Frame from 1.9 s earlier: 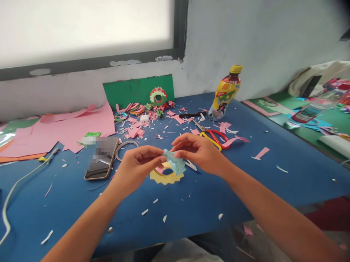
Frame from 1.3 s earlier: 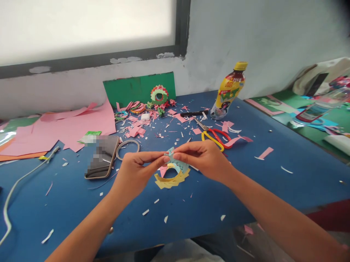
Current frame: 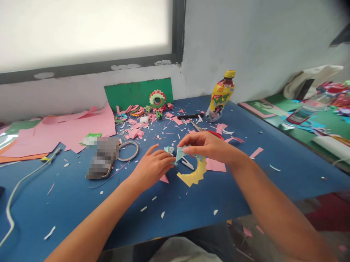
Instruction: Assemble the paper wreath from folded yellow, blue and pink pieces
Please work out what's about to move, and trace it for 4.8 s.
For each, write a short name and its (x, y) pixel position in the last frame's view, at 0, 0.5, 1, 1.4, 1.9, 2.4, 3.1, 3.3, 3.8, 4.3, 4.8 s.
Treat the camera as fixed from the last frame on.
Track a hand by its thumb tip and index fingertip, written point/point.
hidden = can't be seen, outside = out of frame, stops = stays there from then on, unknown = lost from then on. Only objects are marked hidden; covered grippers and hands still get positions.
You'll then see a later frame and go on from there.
yellow, blue and pink paper wreath: (188, 165) (175, 162) (171, 160) (171, 159) (172, 160) (174, 164) (168, 162) (166, 161) (159, 155) (161, 155) (162, 156)
left hand: (173, 165)/(176, 162) (166, 155)/(167, 149) (163, 152)/(164, 148) (162, 150)/(161, 146) (164, 152)/(164, 149) (168, 155)/(166, 153) (162, 151)/(160, 146) (162, 153)/(159, 146) (160, 176)/(171, 176) (149, 177)/(167, 174) (147, 179)/(167, 173)
right hand: (182, 151)/(178, 149) (177, 149)/(172, 146) (174, 150)/(173, 144) (174, 150)/(173, 144) (175, 151)/(172, 145) (174, 151)/(168, 148) (169, 152)/(164, 145) (169, 154)/(164, 146) (181, 166)/(175, 169) (188, 164)/(179, 168) (184, 165)/(175, 171)

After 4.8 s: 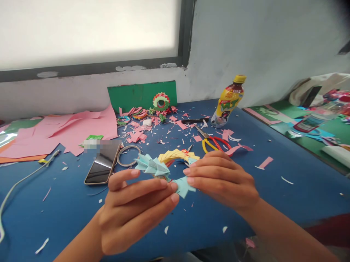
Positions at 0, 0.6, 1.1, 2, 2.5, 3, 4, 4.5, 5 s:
yellow, blue and pink paper wreath: (172, 169) (175, 168) (173, 153) (178, 166) (177, 165) (176, 165) (171, 177) stops
left hand: (155, 196)/(179, 192) (166, 162)/(161, 145) (164, 157)/(157, 160) (170, 164)/(171, 164) (169, 163)/(170, 163) (171, 163)/(170, 162) (173, 164)/(170, 164) (170, 163)/(168, 163) (174, 168)/(173, 165)
right hand: (196, 181)/(187, 187) (185, 155)/(187, 152) (187, 145)/(190, 146) (184, 152)/(186, 147) (185, 149)/(188, 145) (184, 151)/(182, 148) (179, 158)/(173, 155) (178, 161)/(171, 156) (176, 163)/(168, 161)

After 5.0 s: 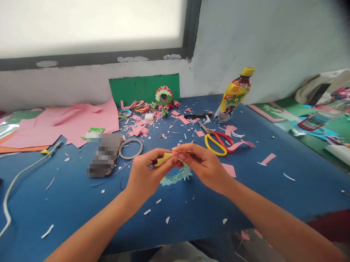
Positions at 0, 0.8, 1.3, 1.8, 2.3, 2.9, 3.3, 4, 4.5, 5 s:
yellow, blue and pink paper wreath: (173, 169) (176, 171) (174, 177) (178, 177) (179, 177) (180, 173) (180, 169) (172, 163) (175, 169) (179, 174)
left hand: (178, 160)/(176, 158) (178, 184)/(187, 187) unknown
right hand: (180, 155)/(172, 153) (194, 178)/(189, 181) (193, 180)/(189, 185) (197, 182)/(191, 187) (197, 184)/(192, 188) (201, 183)/(195, 189) (203, 176)/(194, 181) (182, 160)/(178, 155) (182, 155)/(179, 159) (180, 156)/(177, 164)

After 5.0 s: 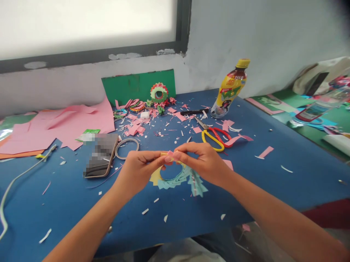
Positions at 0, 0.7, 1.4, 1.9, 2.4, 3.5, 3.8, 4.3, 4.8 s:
yellow, blue and pink paper wreath: (174, 172) (170, 165) (170, 158) (171, 164) (170, 166) (174, 165) (174, 167) (175, 160) (177, 169)
left hand: (171, 157)/(174, 161) (168, 152)/(166, 142) (162, 151)/(161, 144) (166, 154)/(168, 149) (169, 156)/(169, 155) (165, 152)/(171, 151) (165, 155)/(172, 151) (165, 149)/(168, 148) (168, 157)/(173, 154)
right hand: (174, 154)/(172, 162) (175, 147)/(172, 151) (181, 149)/(176, 145) (177, 151)/(174, 153) (174, 154)/(169, 155) (176, 148)/(173, 148) (174, 152)/(172, 152) (180, 140)/(178, 140) (173, 153)/(171, 153)

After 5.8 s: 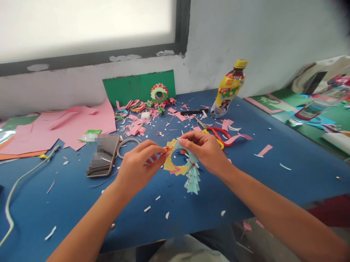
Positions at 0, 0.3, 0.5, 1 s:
left hand: (166, 155)/(166, 155) (162, 152)/(165, 152) (161, 151)/(163, 152) (160, 146)/(159, 150)

